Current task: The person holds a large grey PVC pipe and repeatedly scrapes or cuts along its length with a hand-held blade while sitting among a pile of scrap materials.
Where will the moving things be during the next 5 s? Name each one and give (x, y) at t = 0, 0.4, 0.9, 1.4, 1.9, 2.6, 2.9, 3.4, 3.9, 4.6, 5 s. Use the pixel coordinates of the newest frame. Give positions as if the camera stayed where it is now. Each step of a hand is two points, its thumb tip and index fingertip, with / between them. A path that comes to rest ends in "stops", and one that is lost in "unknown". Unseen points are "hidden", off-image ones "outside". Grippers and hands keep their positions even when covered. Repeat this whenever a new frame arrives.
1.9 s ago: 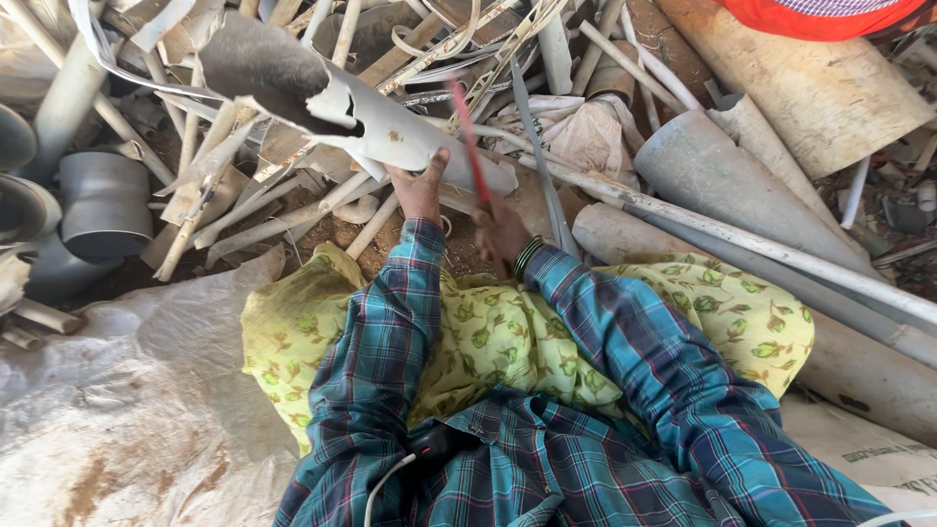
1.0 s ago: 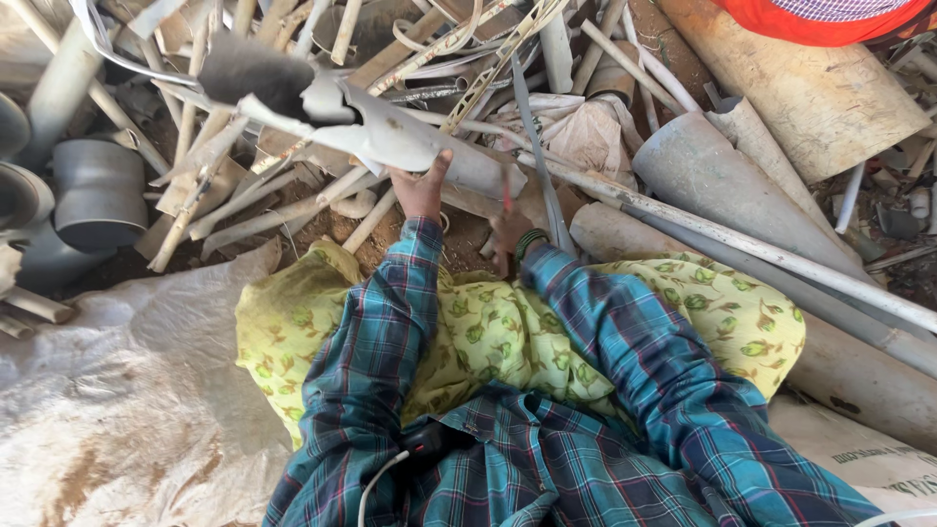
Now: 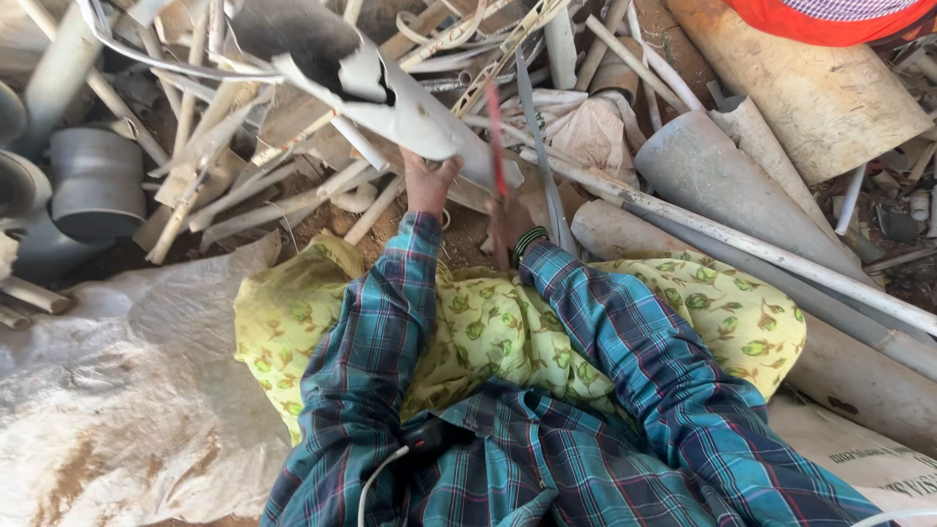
broken grey PVC pipe: (388, 100) (359, 129) (358, 129) (348, 142) (352, 137) (359, 135) (357, 136) (354, 130) (359, 127) (354, 119) (358, 116)
red hand-held blade: (498, 164) (512, 192) (475, 160) (497, 180) (510, 179) (518, 189) (517, 187) (468, 153) (497, 160) (495, 169) (510, 194)
left hand: (465, 157)/(416, 127) (439, 142)/(385, 136) (432, 146)/(370, 147) (422, 144)/(366, 155) (429, 145)/(371, 147) (441, 142)/(382, 142) (443, 144)/(397, 138) (432, 145)/(388, 139) (447, 147)/(403, 137) (447, 143)/(393, 136) (453, 147)/(404, 137)

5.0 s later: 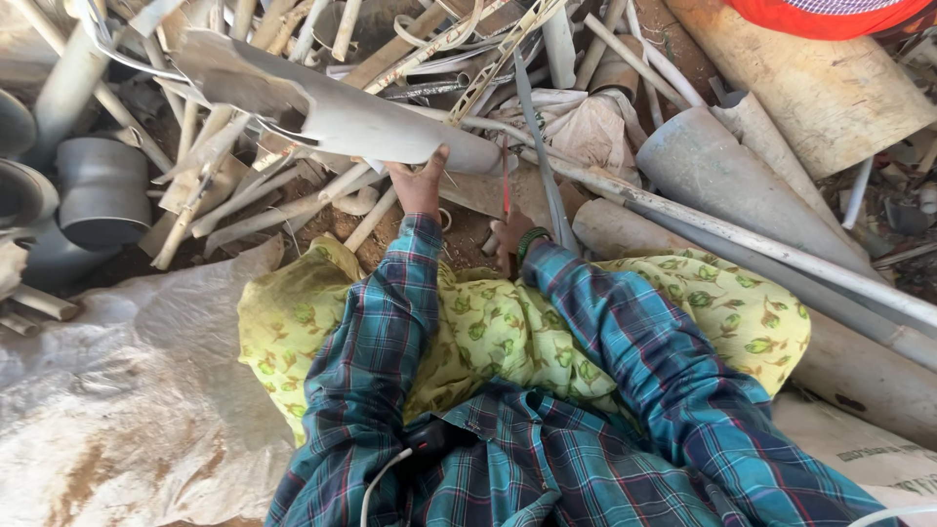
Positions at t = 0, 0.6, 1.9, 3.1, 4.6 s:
broken grey PVC pipe: (351, 119) (352, 116) (360, 131) (349, 129) (354, 142)
red hand-held blade: (507, 193) (465, 150) (456, 152) (496, 187) (503, 181)
left hand: (448, 147)/(399, 138) (444, 148)/(401, 138) (443, 159)/(399, 143) (440, 149)/(386, 147) (430, 148)/(377, 149)

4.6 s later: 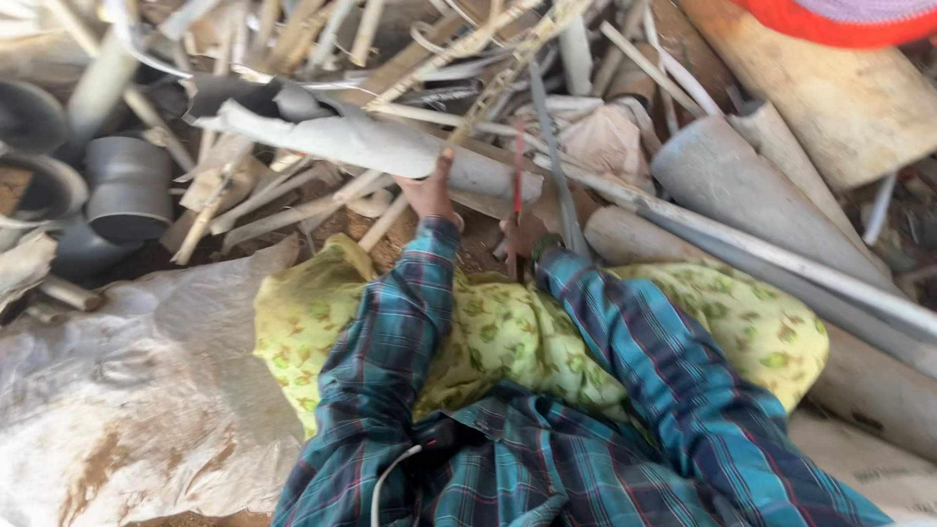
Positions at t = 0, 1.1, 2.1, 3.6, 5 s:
broken grey PVC pipe: (373, 143) (349, 126) (351, 140) (356, 129) (367, 122)
left hand: (447, 151)/(395, 152) (426, 135)/(383, 143) (438, 147)/(380, 157) (440, 141)/(393, 136) (451, 143)/(405, 135)
right hand: (492, 228)/(499, 226) (492, 219)/(493, 209) (501, 219)/(509, 220) (495, 223)/(503, 221) (502, 212)/(509, 210)

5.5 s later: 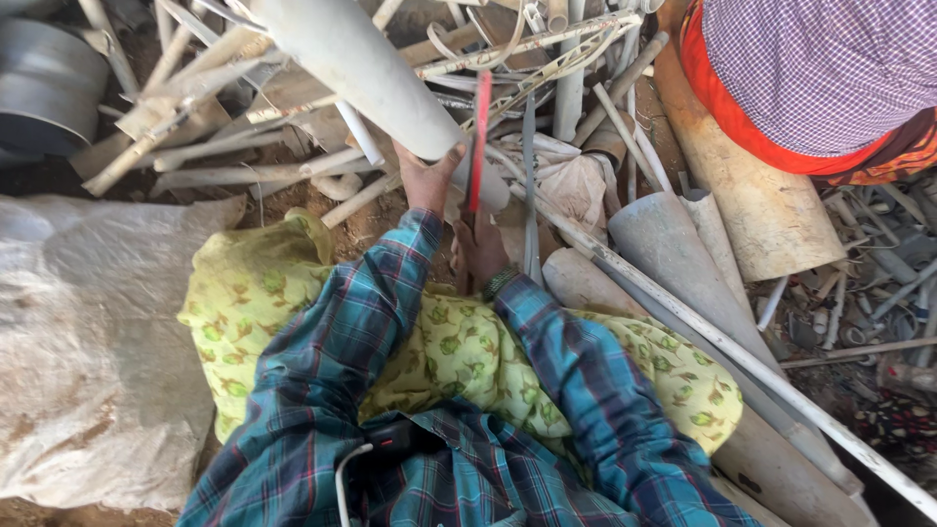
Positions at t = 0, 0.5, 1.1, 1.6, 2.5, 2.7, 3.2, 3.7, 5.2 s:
broken grey PVC pipe: (392, 91) (381, 98) (400, 100) (385, 103) (408, 100) (397, 89) (419, 74) (400, 69) (375, 91)
red hand-held blade: (477, 154) (493, 199) (475, 158) (489, 203) (484, 111) (509, 171) (497, 95) (491, 151) (497, 167)
left hand: (461, 148)/(406, 121) (456, 151)/(404, 124) (464, 150)/(407, 121) (458, 150)/(408, 123) (469, 163)/(431, 132) (472, 161)/(435, 131) (488, 165)/(443, 127) (468, 158)/(423, 122) (451, 148)/(390, 121)
right hand: (468, 230)/(471, 227) (468, 234)/(474, 229) (463, 235)/(469, 223) (462, 236)/(474, 223) (484, 199)/(489, 188) (493, 193)/(499, 186) (486, 185)/(495, 167) (477, 202)/(482, 198) (471, 205)/(475, 204)

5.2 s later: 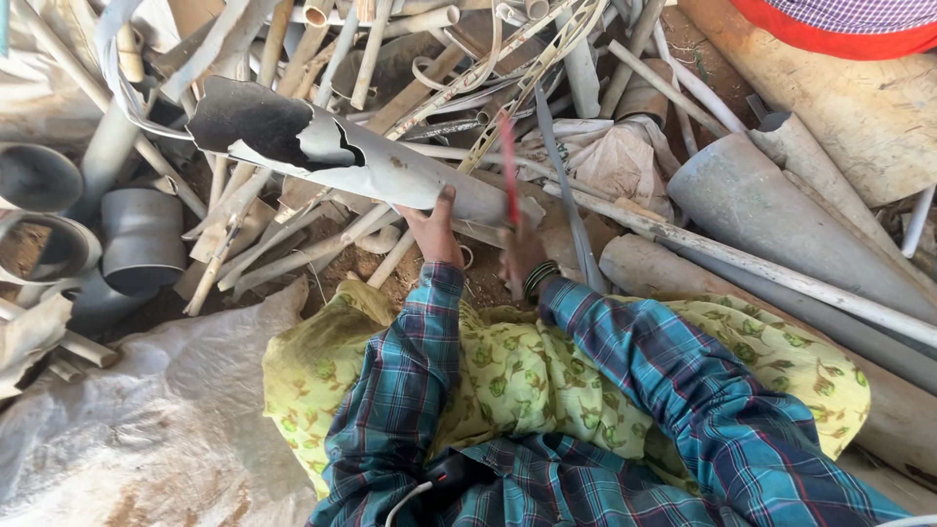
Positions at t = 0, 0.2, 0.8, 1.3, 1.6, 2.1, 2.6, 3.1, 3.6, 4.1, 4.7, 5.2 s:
broken grey PVC pipe: (373, 164) (367, 171) (366, 168) (363, 174) (369, 164) (360, 191) (362, 180) (373, 180) (378, 175) (392, 171) (393, 182) (400, 182)
red hand-held blade: (511, 183) (449, 160) (527, 211) (486, 187) (518, 188) (456, 175) (476, 166) (542, 188) (512, 181) (463, 166) (541, 211) (491, 195)
left hand: (453, 188)/(398, 180) (446, 186)/(388, 184) (446, 183)/(393, 180) (441, 182)/(385, 185) (445, 183)/(382, 184) (421, 182)/(369, 195) (419, 181)/(372, 191) (432, 174)/(391, 173) (438, 174)/(386, 173) (456, 186)/(401, 177) (447, 188)/(401, 181) (449, 188)/(408, 178)
right hand: (497, 229)/(503, 225) (485, 231)/(490, 217) (500, 240)/(508, 230) (480, 245)/(482, 236) (496, 227)/(502, 220) (482, 233)/(484, 222) (499, 221)/(491, 228) (506, 223)/(508, 221) (496, 225)/(497, 215) (494, 236)/(500, 223) (514, 246)/(522, 234) (503, 252)/(509, 236)

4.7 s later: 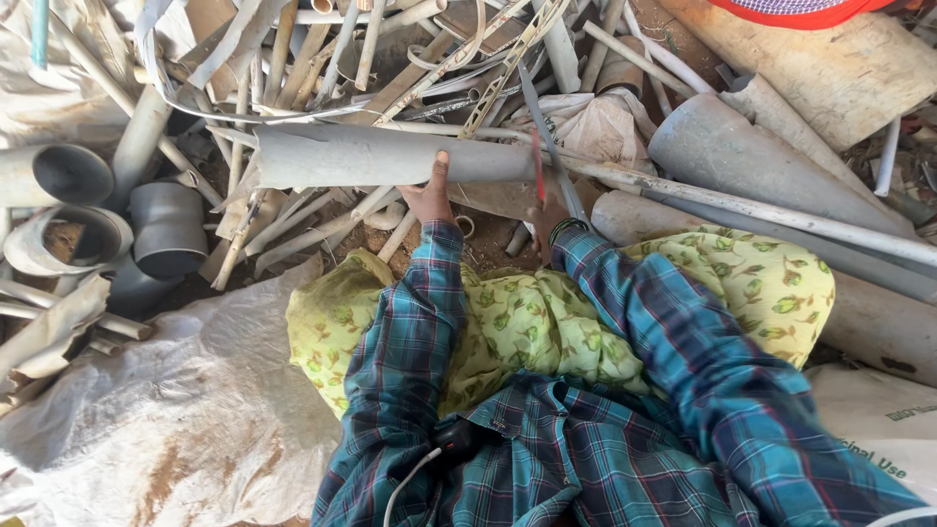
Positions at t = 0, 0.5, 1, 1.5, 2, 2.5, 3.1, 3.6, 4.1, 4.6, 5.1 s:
broken grey PVC pipe: (392, 158) (399, 158) (397, 153) (394, 155) (390, 140) (389, 140) (396, 141) (409, 136) (375, 164) (389, 175) (383, 165)
red hand-held blade: (539, 179) (488, 165) (486, 164) (530, 186) (525, 179) (465, 158) (534, 188) (493, 152) (494, 172) (538, 176) (504, 181)
left hand: (445, 158)/(401, 159) (446, 159)/(407, 155) (446, 159)/(403, 155) (446, 159)/(401, 157) (442, 159)/(399, 154) (443, 158)/(396, 156) (457, 158)/(411, 150) (468, 158)/(418, 145) (429, 156)/(377, 170) (417, 163)/(379, 178) (428, 158)/(390, 162)
right hand: (515, 215)/(523, 203) (504, 220)/(509, 205) (504, 219)/(508, 217) (513, 217)/(522, 205) (513, 219)/(519, 210) (499, 224)/(505, 206) (516, 220)/(523, 211) (507, 214)/(512, 206) (504, 222)/(509, 211) (522, 217)/(529, 212) (506, 227)/(512, 219)

